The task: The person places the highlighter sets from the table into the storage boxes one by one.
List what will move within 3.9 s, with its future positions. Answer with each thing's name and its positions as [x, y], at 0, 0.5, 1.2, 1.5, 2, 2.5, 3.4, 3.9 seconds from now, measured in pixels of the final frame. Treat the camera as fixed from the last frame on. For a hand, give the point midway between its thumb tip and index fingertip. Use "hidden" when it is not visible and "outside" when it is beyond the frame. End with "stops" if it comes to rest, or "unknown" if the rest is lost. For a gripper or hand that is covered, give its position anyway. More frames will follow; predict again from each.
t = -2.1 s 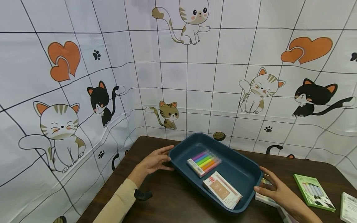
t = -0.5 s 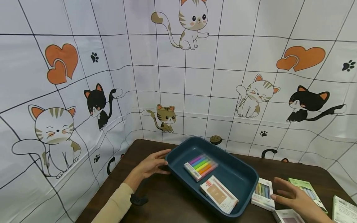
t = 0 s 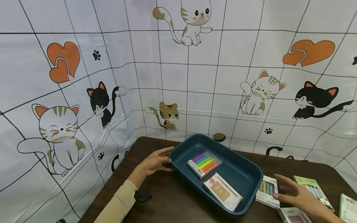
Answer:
white box of multicolored highlighters: [268, 191] [268, 191] [268, 191] [268, 191] [268, 191] [268, 191] [274, 188] [276, 188]

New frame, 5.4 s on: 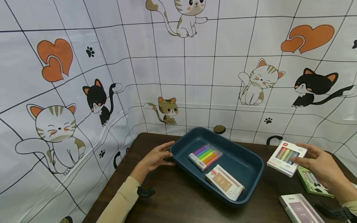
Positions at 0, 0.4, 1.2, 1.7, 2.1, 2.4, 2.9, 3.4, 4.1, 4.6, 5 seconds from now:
white box of multicolored highlighters: [287, 158] [276, 150] [248, 153] [227, 158] [216, 160] [211, 162] [207, 167] stops
right hand: [287, 150] [278, 143] [250, 145] [229, 150] [218, 152] [213, 153] [210, 155] [222, 154] [243, 149] [260, 150] [276, 155]

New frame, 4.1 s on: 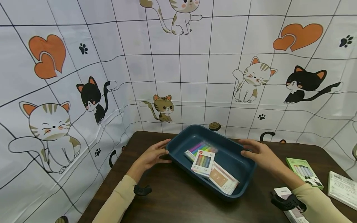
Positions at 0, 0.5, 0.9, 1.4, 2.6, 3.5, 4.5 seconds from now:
right hand: [238, 145] [254, 146] [269, 150] [274, 152] [283, 175] [282, 189] [280, 193]

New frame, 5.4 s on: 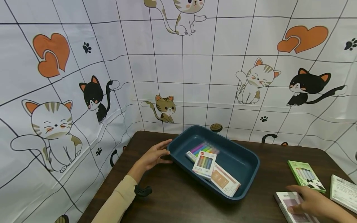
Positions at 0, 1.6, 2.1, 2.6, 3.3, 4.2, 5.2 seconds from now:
white and mauve highlighter box: [296, 209] [296, 209] [298, 206] [293, 199] [274, 183] [251, 167] [238, 162]
right hand: [283, 197] [285, 193] [286, 189] [279, 179] [265, 166] [249, 153] [240, 150]

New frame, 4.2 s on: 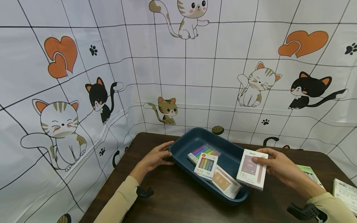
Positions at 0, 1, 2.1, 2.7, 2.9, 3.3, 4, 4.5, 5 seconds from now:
white and mauve highlighter box: [252, 169] [240, 163] [235, 165] [235, 168] [237, 170] stops
right hand: [251, 155] [242, 152] [236, 154] [236, 153] [238, 150] [239, 152] [244, 148] [255, 150] [270, 158]

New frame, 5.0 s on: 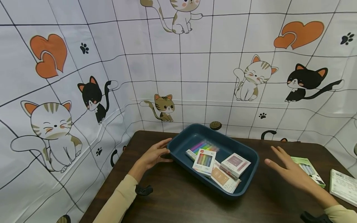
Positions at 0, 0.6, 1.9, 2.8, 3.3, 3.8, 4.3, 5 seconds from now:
right hand: [267, 152] [287, 160] [302, 165] [310, 166] [305, 164] [305, 166] [303, 169] [301, 170]

